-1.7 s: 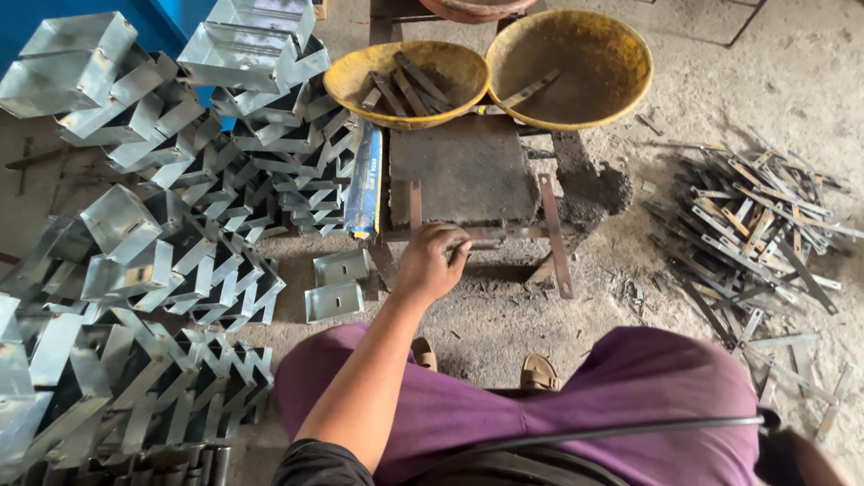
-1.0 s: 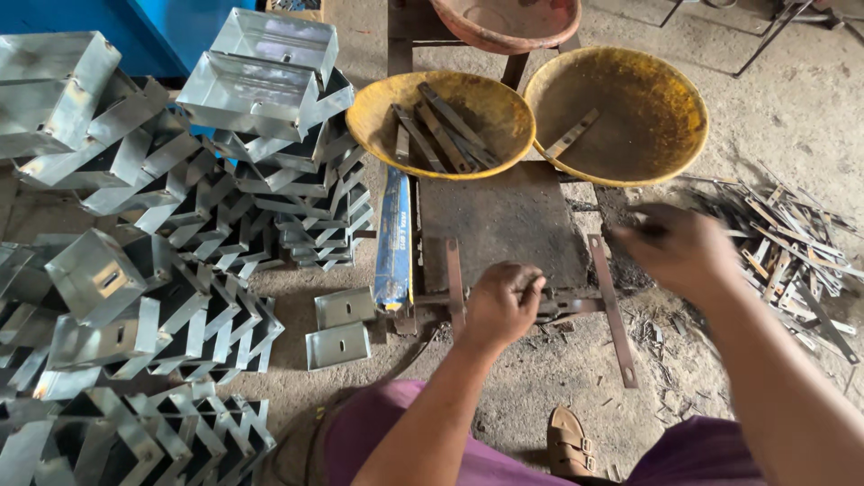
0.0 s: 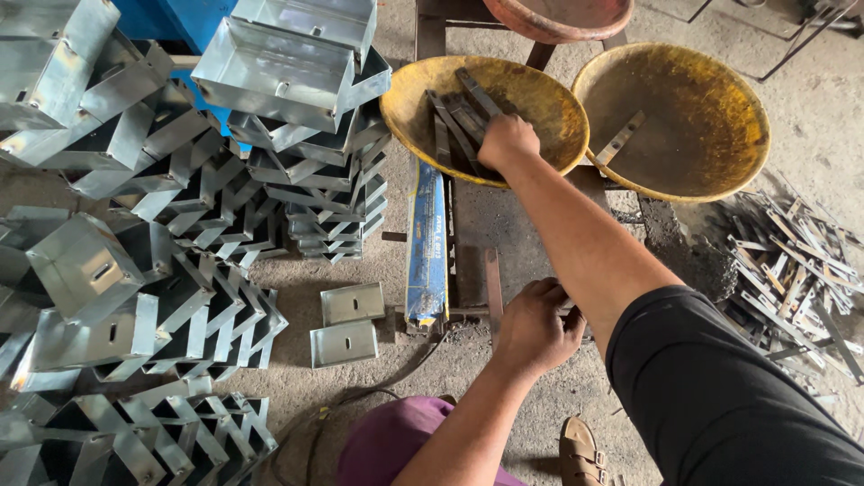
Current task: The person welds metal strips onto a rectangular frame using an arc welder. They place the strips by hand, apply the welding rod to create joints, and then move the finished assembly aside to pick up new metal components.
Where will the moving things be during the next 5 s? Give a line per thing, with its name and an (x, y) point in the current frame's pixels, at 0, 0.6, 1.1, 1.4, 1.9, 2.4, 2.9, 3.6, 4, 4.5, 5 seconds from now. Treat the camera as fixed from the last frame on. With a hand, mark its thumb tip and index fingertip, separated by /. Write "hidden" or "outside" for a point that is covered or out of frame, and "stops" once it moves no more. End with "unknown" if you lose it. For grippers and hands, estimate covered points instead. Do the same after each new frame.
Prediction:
grey flat metal strip: hidden (493, 110) (533, 231) (533, 271) (459, 285) (458, 283) (459, 286) (469, 313) (466, 310) (479, 331) (479, 331)
rusty flat metal strip: hidden (507, 113) (616, 266) (762, 322) (790, 389) (749, 382) (737, 386) (729, 394) (727, 396) (723, 397) (713, 390)
left hand: (581, 306)/(578, 296) (585, 302)/(581, 296) (561, 290)/(556, 288) (529, 311)/(523, 311) (453, 316)/(433, 290) (454, 310)/(433, 285) (458, 315)/(435, 287) (460, 370)/(431, 363) (459, 366)/(430, 359) (466, 378)/(428, 371) (540, 439)/(511, 418)
right hand: (492, 151)/(495, 134) (524, 133)/(526, 103) (578, 293)/(583, 251) (640, 337)/(650, 302) (646, 358)/(653, 330) (626, 359)/(634, 332) (624, 361)/(631, 331) (622, 354)/(631, 328) (625, 353)/(633, 328) (625, 354)/(633, 334) (595, 348)/(606, 329)

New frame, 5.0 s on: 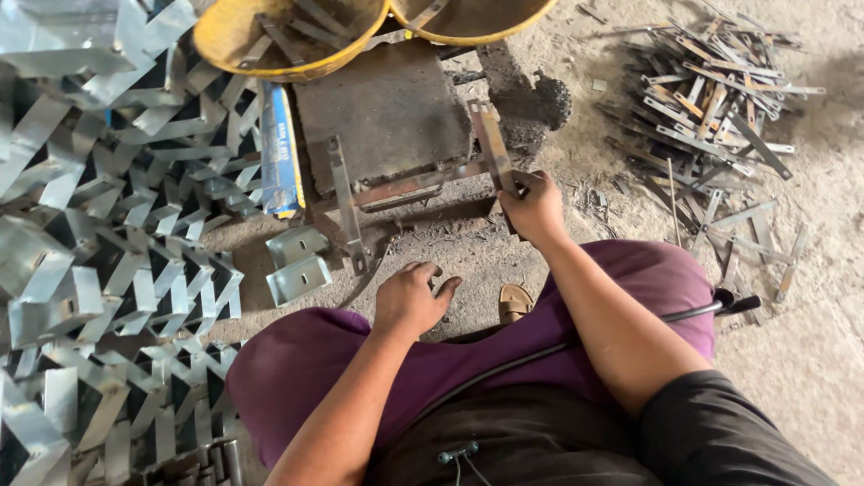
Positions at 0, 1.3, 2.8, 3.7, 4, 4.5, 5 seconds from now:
rusty flat metal strip: (498, 165) (534, 162) (477, 164) stops
tarnished metal strip with holes: (427, 15) (427, 15) (440, 2) (608, 102) (510, 218) (427, 179) (421, 183)
left hand: (457, 282)/(434, 276) (457, 278)/(438, 268) (522, 262)/(510, 253) (495, 218)/(471, 175) (500, 250)/(507, 231) (414, 198)/(421, 176) (419, 196)/(424, 179)
right hand: (501, 194)/(511, 174) (516, 218)/(530, 219) (442, 55)/(444, 41) (638, 91)/(615, 91) (572, 188)/(557, 193) (566, 178)/(560, 170) (547, 180)/(543, 175)

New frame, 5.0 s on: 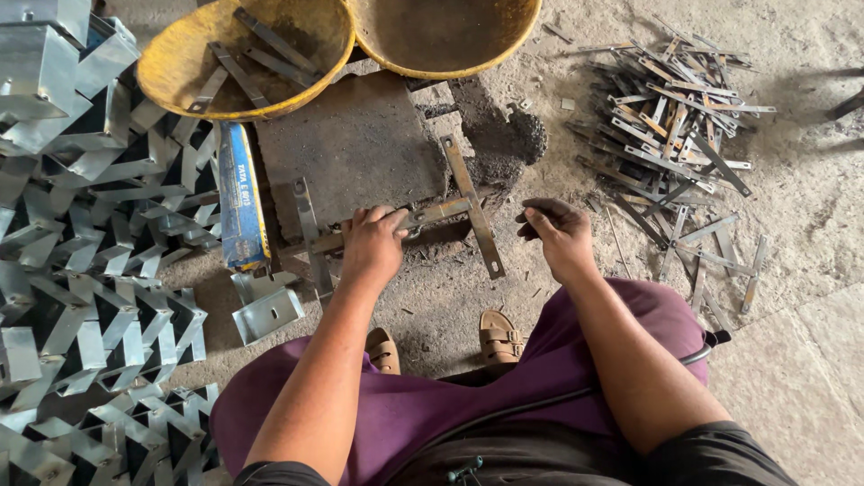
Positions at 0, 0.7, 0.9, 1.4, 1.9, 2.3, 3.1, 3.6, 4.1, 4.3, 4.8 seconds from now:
grey flat metal strip: (313, 240) (313, 240) (313, 240) (304, 216) (305, 212) (308, 211) (313, 235) stops
tarnished metal strip with holes: (402, 223) (399, 223) (402, 220) (394, 221) (394, 220) (393, 221) (381, 218) (388, 217) stops
black welding electrode holder with rod: (717, 337) (717, 337) (717, 337) (717, 337) (717, 337) (717, 337) (717, 337) (722, 342) (839, 259) (776, 292) (674, 312)
left hand: (400, 231)/(404, 212) (405, 231)/(408, 211) (409, 226)/(409, 205) (348, 243)/(348, 202) (338, 242)/(348, 200) (336, 242)/(346, 201) (403, 254)/(400, 207) (407, 257)/(401, 209) (411, 257)/(396, 203) stops
right hand: (530, 212)/(525, 206) (529, 211)/(525, 204) (536, 205)/(532, 197) (461, 210)/(462, 196) (461, 215)/(441, 180) (461, 213)/(442, 179) (733, 285)/(742, 308) (725, 315)/(716, 301) outside/(803, 199) (690, 265)/(734, 227) (600, 304)/(677, 255)

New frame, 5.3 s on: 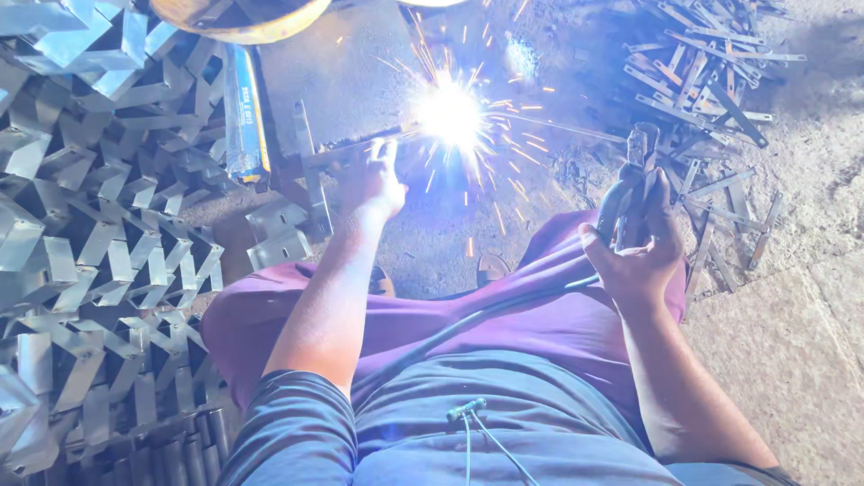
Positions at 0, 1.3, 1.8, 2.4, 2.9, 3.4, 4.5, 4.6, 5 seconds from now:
tarnished metal strip with holes: (378, 142) (382, 134) (379, 135) (380, 136) (381, 134) (392, 125) (393, 114) stops
black welding electrode holder with rod: (630, 193) (633, 188) (628, 184) (637, 179) (634, 160) (170, 328) (52, 358) (54, 359) (59, 363)
left hand: (403, 188)/(389, 139) (404, 184)/(388, 134) (403, 184)/(387, 133) (404, 183)/(387, 133) (406, 184)/(388, 131) (408, 162)/(398, 120) (416, 158)/(401, 112) stops
right hand: (588, 231)/(655, 176) (589, 223)/(634, 181) (589, 220)/(631, 180) (601, 216)/(641, 175) (602, 202)/(680, 143) (414, 319)/(403, 257) (326, 323)/(261, 300) (327, 324)/(256, 304) (324, 324)/(243, 312)

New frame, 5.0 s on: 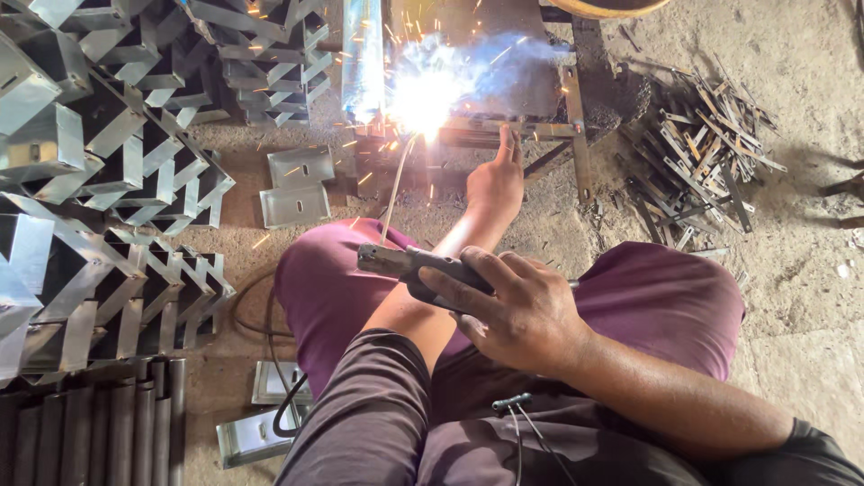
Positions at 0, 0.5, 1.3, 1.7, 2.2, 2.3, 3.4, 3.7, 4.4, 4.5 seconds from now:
grey flat metal strip: (432, 151) (432, 151) (432, 151) (432, 151) (432, 151) (432, 151) (432, 151) (401, 128) (480, 132) (478, 132)
rusty flat metal strip: (576, 134) (576, 134) (576, 134) (576, 134) (576, 134) (576, 134) (576, 134) (544, 161) outside outside
tarnished metal strip with holes: (502, 128) (505, 127) (501, 128) (500, 128) (498, 131) (499, 130) (461, 142) (448, 144) (422, 47) (421, 48)
black welding electrode holder with rod: (425, 274) (420, 277) (415, 277) (413, 275) (420, 268) (420, 268) (638, 231) (638, 232) (638, 224) (624, 226)
left hand: (505, 176)/(510, 130) (508, 178)/(510, 129) (503, 180)/(506, 131) (501, 177)/(505, 131) (499, 183)/(502, 132) (499, 184)/(502, 132) (469, 151)/(467, 143) (450, 141)/(449, 144) (435, 75)/(439, 63) (431, 74)/(436, 62)
right hand: (458, 312)/(417, 274) (458, 311)/(411, 274) (454, 316)/(411, 272) (456, 318)/(413, 266) (458, 309)/(418, 260) (458, 309)/(419, 259) (660, 224)/(640, 213) (652, 227)/(638, 222) (605, 241)/(651, 206) (592, 244)/(643, 206)

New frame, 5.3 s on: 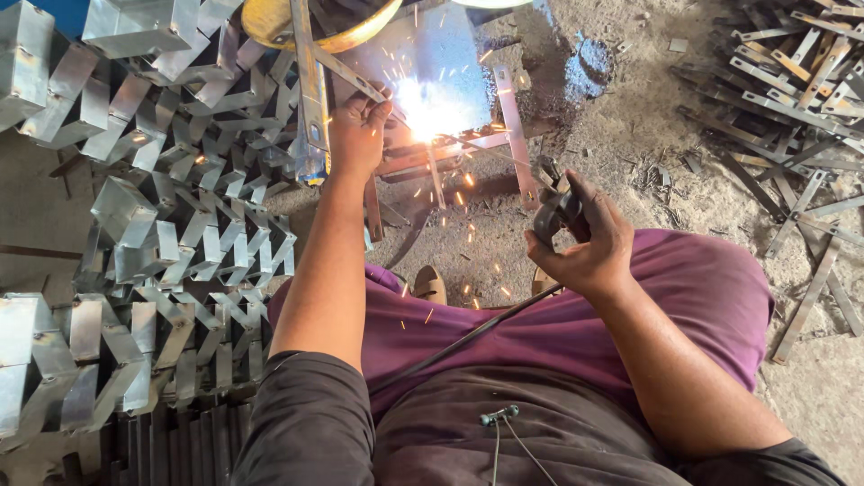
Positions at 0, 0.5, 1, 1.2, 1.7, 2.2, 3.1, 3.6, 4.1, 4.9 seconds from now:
grey flat metal strip: (431, 151) (430, 155) (432, 157) (430, 156) (434, 152) (430, 141) (269, 82) (314, 56) (315, 54) (307, 50)
rusty flat metal strip: (306, 61) (313, 57) (315, 57) (312, 55) (316, 51) (300, 62) (437, 149) (450, 147) stops
tarnished metal strip with holes: (363, 86) (361, 81) (366, 85) (363, 83) (364, 79) (359, 88) (346, 111) (366, 81) stops
black welding electrode holder with rod: (558, 205) (556, 208) (559, 206) (558, 205) (560, 204) (627, 169) (596, 185) (567, 203) stops
left hand: (388, 107)/(384, 97) (389, 102)/(386, 92) (388, 99)/(384, 89) (386, 102)/(383, 90) (389, 100)/(386, 88) (380, 101)/(379, 92) (373, 120)/(373, 120) (402, 101)/(396, 105) stops
right hand: (531, 236)/(571, 172) (529, 237)/(569, 172) (530, 237)/(571, 172) (527, 235)/(570, 171) (530, 235)/(572, 170) (587, 189)/(633, 151) (559, 212)/(609, 158) (534, 229)/(582, 171) stops

